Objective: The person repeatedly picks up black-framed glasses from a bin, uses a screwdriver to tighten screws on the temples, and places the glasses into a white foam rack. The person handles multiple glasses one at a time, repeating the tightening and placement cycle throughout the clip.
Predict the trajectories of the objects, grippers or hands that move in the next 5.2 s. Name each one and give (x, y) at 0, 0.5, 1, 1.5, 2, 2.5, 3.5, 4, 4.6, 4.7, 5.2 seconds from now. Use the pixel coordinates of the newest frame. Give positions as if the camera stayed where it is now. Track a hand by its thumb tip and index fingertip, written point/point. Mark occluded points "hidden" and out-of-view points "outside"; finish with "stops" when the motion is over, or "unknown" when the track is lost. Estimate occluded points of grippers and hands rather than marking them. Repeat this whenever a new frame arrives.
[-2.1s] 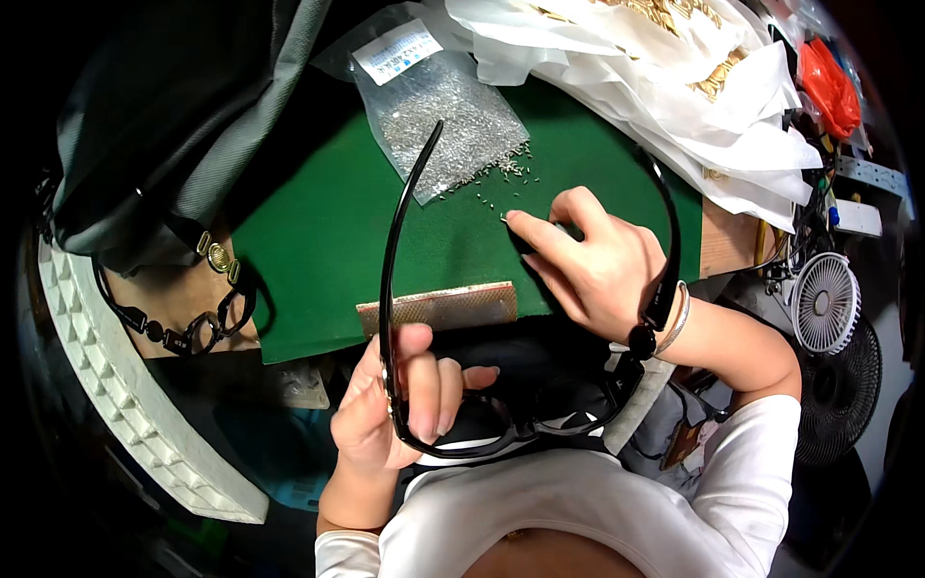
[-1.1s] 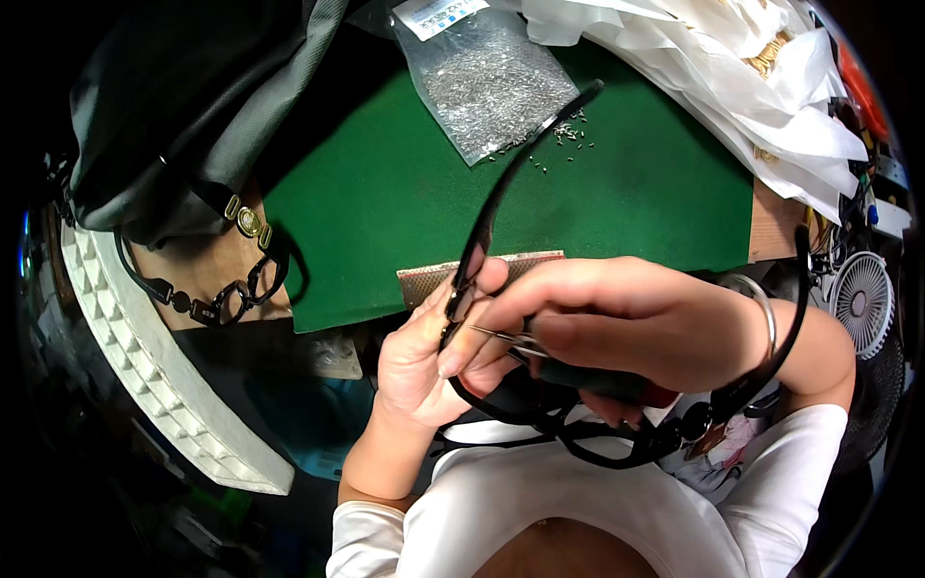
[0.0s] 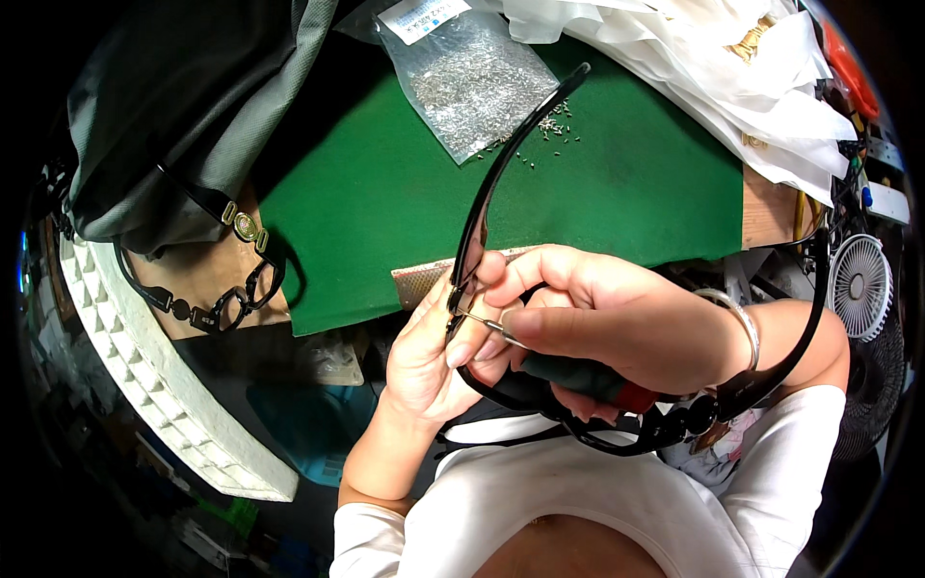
black glasses frame: (564, 415) (443, 369) (251, 336) (245, 346) (66, 280) (72, 250) (70, 238) stops
black glasses frame: (234, 303) (234, 303) (234, 303) (238, 333) (69, 267) (65, 245) (38, 242) hidden hidden hidden hidden
black glasses frame: hidden hidden hidden hidden hidden hidden (56, 415) (325, 410) (393, 276) (400, 275) (419, 279)
green electric screwdriver: (578, 373) (592, 225) (604, 219) (597, 196) (598, 189) (610, 194) (575, 205) outside outside outside hidden
left hand: (442, 289)/(490, 247) (329, 349)/(307, 306) (287, 342)/(204, 317) (264, 363)/(256, 351) (78, 287)/(75, 277) (87, 263)/(69, 245) unknown
right hand: (521, 323)/(506, 335) (579, 243)/(567, 193) (576, 237)/(569, 203) (572, 214)/(570, 192) (569, 193)/(584, 194) (584, 197)/(596, 198) (560, 225)/(560, 199) outside outside outside outside

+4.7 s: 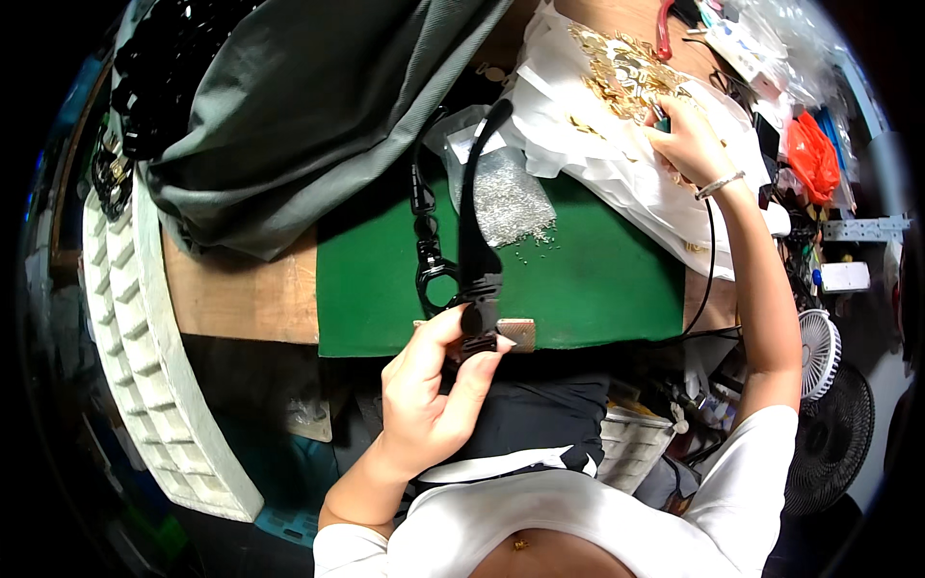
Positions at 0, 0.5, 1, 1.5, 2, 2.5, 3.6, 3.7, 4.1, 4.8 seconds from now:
black glasses frame: (451, 306) (460, 312) (473, 318) (470, 320) (457, 354) (449, 387) (510, 423) (512, 426) (516, 425) (528, 429)
green electric screwdriver: (662, 123) (721, 141) (586, 302) (566, 289) (559, 289) (573, 271) (534, 375) (537, 376) (544, 380) (551, 374)
gold temple ornament: hidden (679, 121) (518, 335) (509, 345) (372, 362) hidden (446, 352) (446, 355) (454, 355) (468, 346)
left hand: (492, 352)/(482, 309) (509, 359)/(507, 323) (523, 358)/(523, 327) (510, 355)/(514, 339) (379, 373)/(380, 336) (323, 363)/(352, 384) (434, 327)/(478, 313) (435, 328)/(478, 314) (445, 328)/(489, 317) (449, 321)/(494, 309)
right hand: (643, 126)/(655, 126) (674, 140)/(679, 126) (526, 335)/(535, 301) (521, 336)/(513, 285) (543, 321)/(543, 258) (559, 290)/(544, 256) (508, 346)/(477, 362) (509, 347)/(480, 362) (508, 350)/(500, 367) (522, 344)/(513, 360)

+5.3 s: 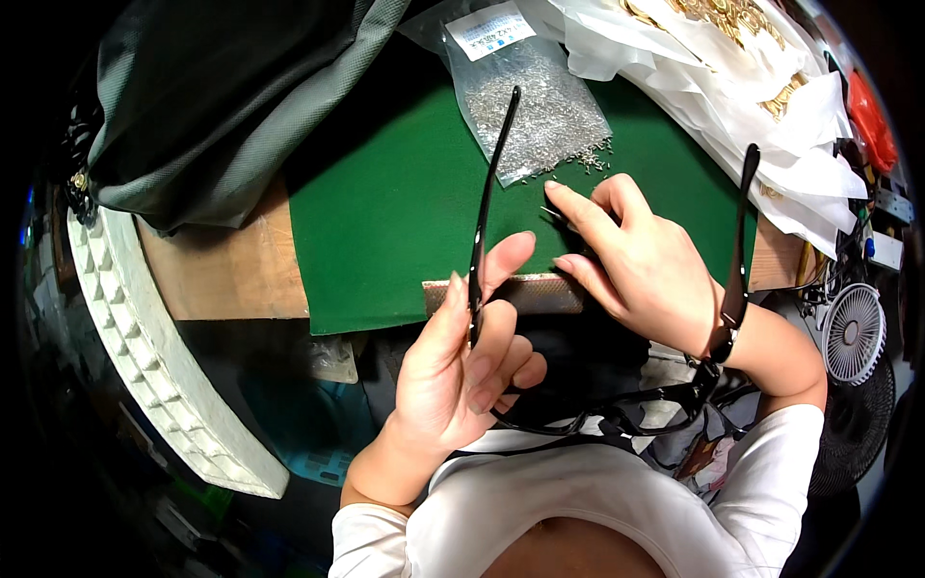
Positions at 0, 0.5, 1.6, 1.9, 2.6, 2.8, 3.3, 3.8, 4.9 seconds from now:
black glasses frame: (593, 419) (575, 428) (560, 397) (568, 405) (571, 410) (549, 441) (409, 283) (403, 343) (456, 325)
green electric screwdriver: (581, 238) (630, 247) (607, 216) (590, 361) (585, 370) (614, 357) (624, 250) outside (662, 283)
gold temple ornament: (470, 311) (440, 344) (453, 291) (477, 297) (488, 298) (436, 308) hidden hidden hidden
left hand: (442, 273)/(518, 237) (412, 281)/(452, 338) (436, 271)/(493, 225) (460, 284)/(517, 253) (471, 282)/(529, 257) (402, 283)/(457, 245) (499, 288)/(477, 232) (434, 459)/(370, 329) (548, 352)/(550, 325)
right hand: (575, 262)/(562, 192) (620, 259)/(609, 213) (601, 242)/(566, 203) (552, 322)/(514, 330) (551, 323)/(531, 323) (584, 306)/(550, 298) (620, 260)/(608, 229) outside (561, 346)/(597, 285)

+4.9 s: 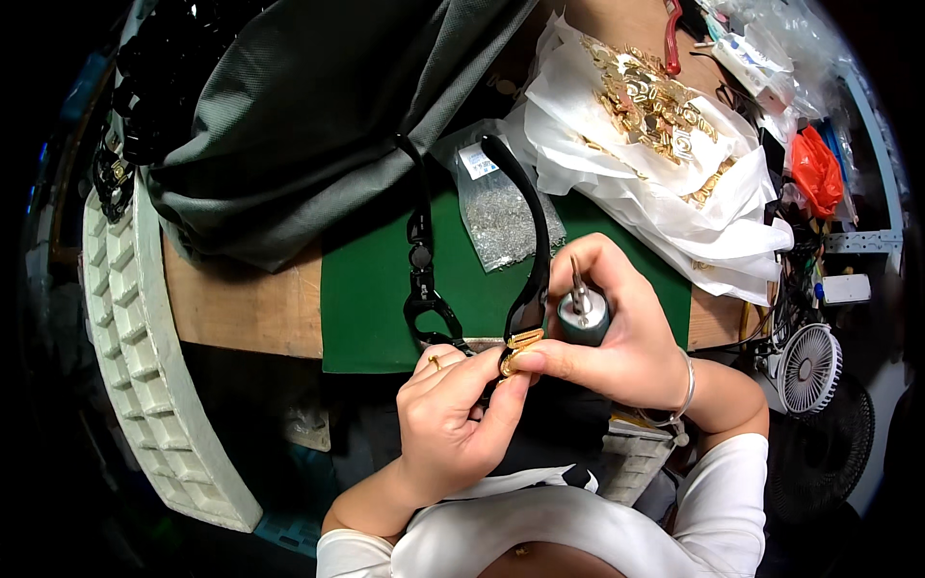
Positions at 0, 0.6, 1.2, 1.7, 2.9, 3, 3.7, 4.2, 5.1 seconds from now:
black glasses frame: (460, 347) (419, 383) (441, 373) (539, 459) (524, 470) (524, 470) (519, 459) (511, 455) (534, 460)
green electric screwdriver: (582, 314) (594, 335) (569, 303) (574, 293) (549, 405) (548, 405) (600, 326) (580, 298) (552, 403)
gold temple ornament: (520, 351) (387, 405) (357, 405) (458, 403) (460, 378) (460, 379) (441, 398) (433, 365) (468, 363)
left hand: (517, 374)/(518, 353) (410, 413)/(420, 404) (331, 381)/(351, 369) (432, 370)/(473, 387) (447, 345)/(488, 340) (448, 344)/(488, 341) (430, 337)/(473, 354) (422, 355)/(472, 317) (454, 347)/(498, 328)
right hand: (525, 353)/(545, 317) (555, 372)/(543, 298) (570, 318)/(564, 283) (564, 311)/(551, 280) (517, 376)/(498, 379) (516, 374)/(497, 379) (578, 336)/(564, 317) (569, 314)/(554, 285) (518, 371)/(496, 377)

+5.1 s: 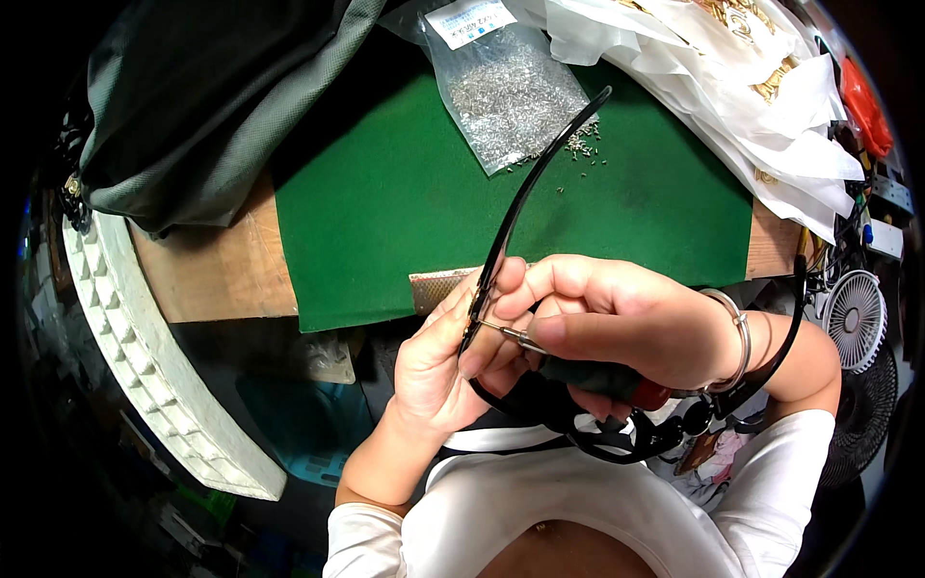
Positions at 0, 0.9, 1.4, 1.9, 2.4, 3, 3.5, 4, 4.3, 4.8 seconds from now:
black glasses frame: (564, 426) (553, 356) (229, 304) (218, 304) (164, 321) stops
black glasses frame: hidden hidden hidden hidden hidden hidden hidden (208, 402) (388, 307) (426, 292)
green electric screwdriver: (590, 374) (589, 238) (587, 238) (585, 231) (591, 226) (575, 236) (676, 199) (694, 205) (712, 212) (770, 238)
gold temple ornament: (471, 311) (471, 285) (249, 215) hidden hidden hidden hidden hidden hidden hidden
left hand: (449, 291)/(511, 257) (457, 308)/(437, 250) (171, 312)/(180, 294) (176, 319)/(179, 308) (70, 241)/(60, 241) unknown
right hand: (541, 333)/(511, 329) (570, 266)/(560, 222) (573, 256)/(568, 223) (572, 246)/(569, 217) (571, 241)/(568, 215) (550, 256)/(549, 224) (653, 194)/(645, 170) outside outside (658, 261)/(676, 208)

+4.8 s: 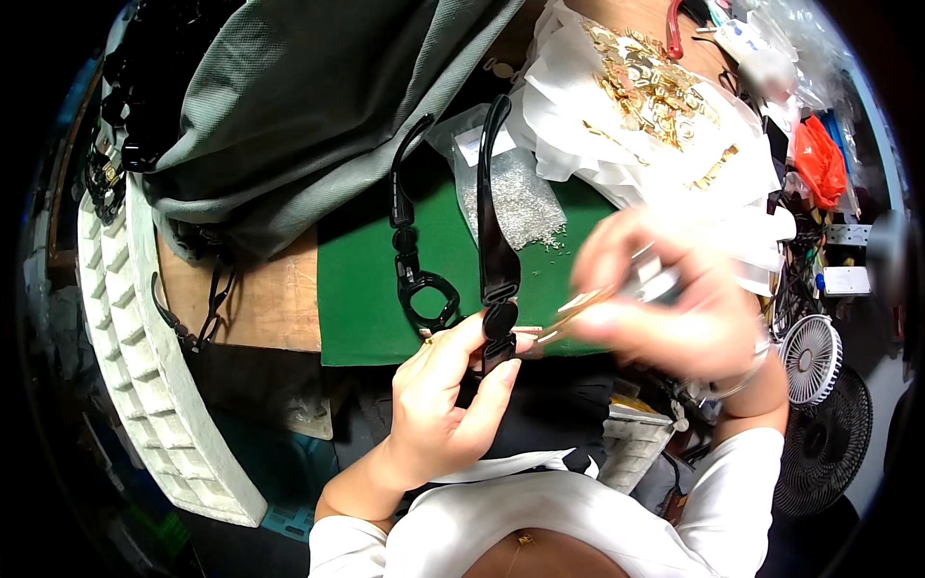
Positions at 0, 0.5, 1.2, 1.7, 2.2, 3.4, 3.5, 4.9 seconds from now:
black glasses frame: (455, 325) (467, 333) (462, 384) (451, 372) (543, 422) (528, 444) (530, 443) (527, 426)
green electric screwdriver: (653, 279) (589, 288) (561, 296) (575, 284) (582, 280) (556, 401) (557, 398) (560, 291)
gold temple ornament: (572, 314) (517, 335) (376, 355) (349, 380) (456, 388) (464, 373) (466, 373) (451, 338)
left hand: (507, 358)/(504, 309) (513, 349)/(522, 321) (364, 389)/(398, 373) (322, 359)/(355, 349) (436, 350)/(475, 369) (453, 341)/(501, 336) (457, 339)/(502, 334) (436, 330)/(484, 301)
right hand: (592, 294)/(604, 271) (525, 329)/(562, 300) (548, 325)/(549, 261) (583, 304)/(573, 269) (574, 302)/(556, 266) (524, 376)/(498, 379) (523, 371)/(500, 376) (561, 308)/(541, 279)

